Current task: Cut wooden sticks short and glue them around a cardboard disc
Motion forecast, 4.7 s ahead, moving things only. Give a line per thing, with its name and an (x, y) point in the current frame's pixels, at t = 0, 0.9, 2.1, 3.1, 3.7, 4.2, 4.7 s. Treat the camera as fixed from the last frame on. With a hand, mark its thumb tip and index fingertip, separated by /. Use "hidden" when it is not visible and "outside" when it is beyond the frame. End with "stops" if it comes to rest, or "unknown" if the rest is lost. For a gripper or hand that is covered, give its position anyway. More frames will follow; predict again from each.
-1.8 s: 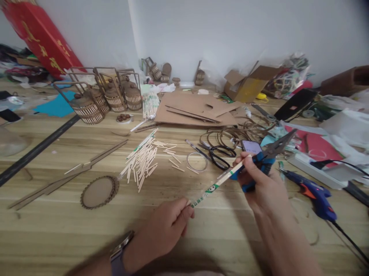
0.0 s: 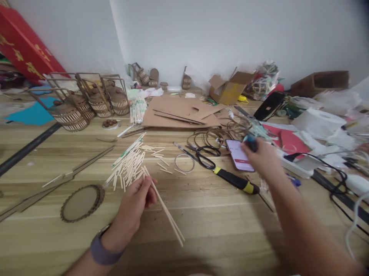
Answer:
blue-handled pliers: (250, 143) (177, 196) (183, 188) (202, 211) (195, 217) (193, 217) (193, 214)
wooden chopstick: (163, 209) (168, 196) (159, 171) (168, 174) (186, 190) stops
wooden chopstick: (165, 205) (174, 203) hidden (183, 183) stops
bunch of short wooden stick pieces: hidden hidden (163, 200) (165, 202) (173, 218) stops
left hand: (155, 175)/(156, 184) (159, 175)/(161, 187) (170, 187)/(170, 196) (174, 194)/(175, 204) (184, 212)/(187, 226) (185, 213)/(188, 228) (187, 211)/(189, 228)
right hand: (231, 145)/(235, 143) (172, 206)/(173, 206) (169, 206)/(175, 189) (198, 223)/(198, 225) (194, 236)/(187, 232) (194, 238)/(187, 234) (195, 237)/(189, 231)

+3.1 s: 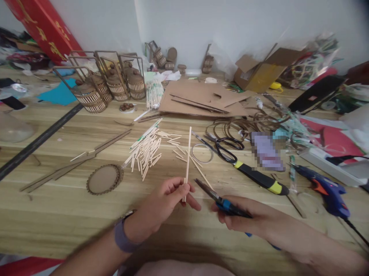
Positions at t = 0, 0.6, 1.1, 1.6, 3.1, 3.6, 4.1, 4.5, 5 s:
blue-handled pliers: (224, 205) (216, 210) (213, 209) (211, 206) (213, 208) (211, 207) stops
wooden chopstick: (188, 163) (208, 181) (208, 183) (207, 182) (207, 182) (207, 181) (210, 175) (209, 178) (212, 175)
bunch of short wooden stick pieces: (184, 190) (192, 207) (193, 208) (193, 206) (191, 206) (192, 205) (192, 199) stops
left hand: (194, 183)/(193, 193) (206, 203)/(206, 216) (207, 204)/(207, 219) (209, 203)/(207, 218) (206, 201)/(204, 216) (207, 200)/(206, 216) (204, 196)/(202, 211) stops
right hand: (220, 216)/(217, 217) (215, 228)/(205, 222) (215, 230)/(205, 224) (215, 228)/(207, 221) (215, 229)/(203, 221) (214, 228)/(207, 220) (212, 225)/(206, 219) stops

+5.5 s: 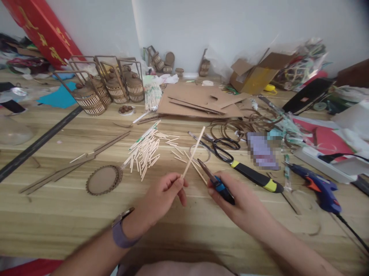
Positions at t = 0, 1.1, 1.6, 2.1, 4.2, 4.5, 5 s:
blue-handled pliers: (217, 183) (212, 175) (196, 186) (194, 185) (210, 202) stops
wooden chopstick: (193, 153) (209, 172) (204, 171) (184, 162) (202, 183) (203, 181) (203, 179)
bunch of short wooden stick pieces: (182, 180) (184, 180) hidden hidden (190, 199) (190, 198) (191, 194)
left hand: (185, 178)/(186, 189) (190, 176)/(188, 190) (200, 190)/(195, 203) (189, 179)/(186, 184) (204, 195)/(202, 210) (203, 196)/(201, 209) (201, 191)/(197, 208)
right hand: (209, 189)/(207, 188) (202, 180)/(202, 180) (195, 193)/(182, 173) (185, 191)/(184, 169) (212, 223)/(204, 215) (211, 220)/(206, 214) (211, 220)/(201, 211)

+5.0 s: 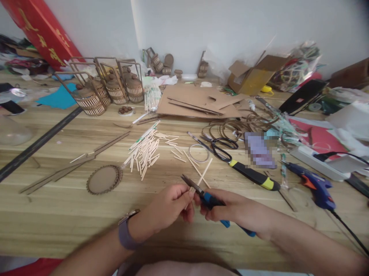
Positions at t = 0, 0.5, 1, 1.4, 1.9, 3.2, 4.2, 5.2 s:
blue-handled pliers: (209, 199) (206, 197) (201, 175) (195, 178) (209, 176) (198, 182) (191, 184) (211, 202)
wooden chopstick: (202, 178) (202, 176) (197, 174) (204, 175) (199, 184) (189, 185) (185, 175) (201, 187)
bunch of short wooden stick pieces: (190, 192) (190, 191) (187, 184) (188, 185) (190, 187) (185, 190) hidden (192, 197)
left hand: (201, 189)/(197, 206) (197, 188)/(194, 204) (189, 183)/(187, 195) (183, 185)/(181, 194) (191, 185)/(186, 201) (196, 184)/(191, 195) (191, 180)/(190, 184) (205, 194)/(200, 209)
right hand: (210, 217)/(201, 208) (206, 213)/(200, 207) (198, 179)/(196, 174) (193, 182)/(195, 181) (197, 182)/(203, 184) (192, 187)/(183, 164) (183, 195)/(186, 171) (207, 216)/(203, 215)

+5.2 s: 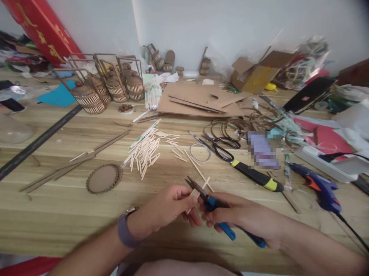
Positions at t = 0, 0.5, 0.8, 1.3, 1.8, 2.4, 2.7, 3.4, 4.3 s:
blue-handled pliers: (212, 204) (213, 204) (211, 204) (211, 202) (210, 200) (220, 171) (200, 177) (213, 179) (204, 172)
wooden chopstick: (202, 188) (204, 188) (204, 188) (202, 186) (203, 185) (197, 176) (193, 180) (201, 188) hidden
bunch of short wooden stick pieces: (193, 199) (193, 199) (193, 197) (193, 194) (193, 192) (187, 184) (186, 182) (185, 179) (184, 186)
left hand: (206, 195)/(201, 210) (206, 196)/(201, 211) (205, 195)/(198, 212) (205, 191)/(200, 209) (202, 189)/(197, 205) (188, 184)/(188, 194) (183, 185)/(187, 190) (190, 178)/(186, 193) (193, 178)/(189, 193)
right hand: (208, 218)/(203, 216) (212, 224)/(208, 215) (208, 217)/(208, 216) (208, 219)/(202, 210) (206, 215)/(204, 210) (212, 174)/(208, 166) (198, 179)/(199, 179) (200, 184)/(205, 188) (196, 177)/(196, 172)

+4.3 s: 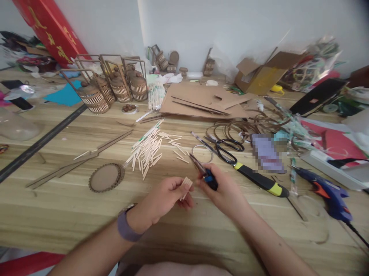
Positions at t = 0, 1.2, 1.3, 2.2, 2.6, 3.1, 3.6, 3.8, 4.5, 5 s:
blue-handled pliers: (206, 174) (204, 175) (205, 175) (206, 183) (199, 184) (205, 187) (194, 194) (199, 192) (214, 201) (211, 202)
wooden chopstick: (196, 166) (191, 162) (190, 161) (175, 158) (182, 151) (165, 142) (170, 142) (167, 142) (200, 166) (208, 175)
left hand: (195, 180)/(191, 196) (188, 189)/(191, 193) (189, 190)/(193, 194) (188, 171)/(187, 181) (196, 181)/(198, 189) (182, 170)/(184, 179) (189, 174)/(188, 184) (183, 170)/(182, 179) (203, 193)/(203, 201) (210, 201)/(213, 213)
right hand: (198, 179)/(198, 174) (210, 182)/(208, 180) (211, 182)/(208, 180) (187, 191)/(196, 178) (188, 193)/(191, 180) (189, 190)/(194, 190) (191, 212)/(182, 197) (203, 210)/(189, 197) (220, 221)/(207, 212) (219, 224)/(204, 215)

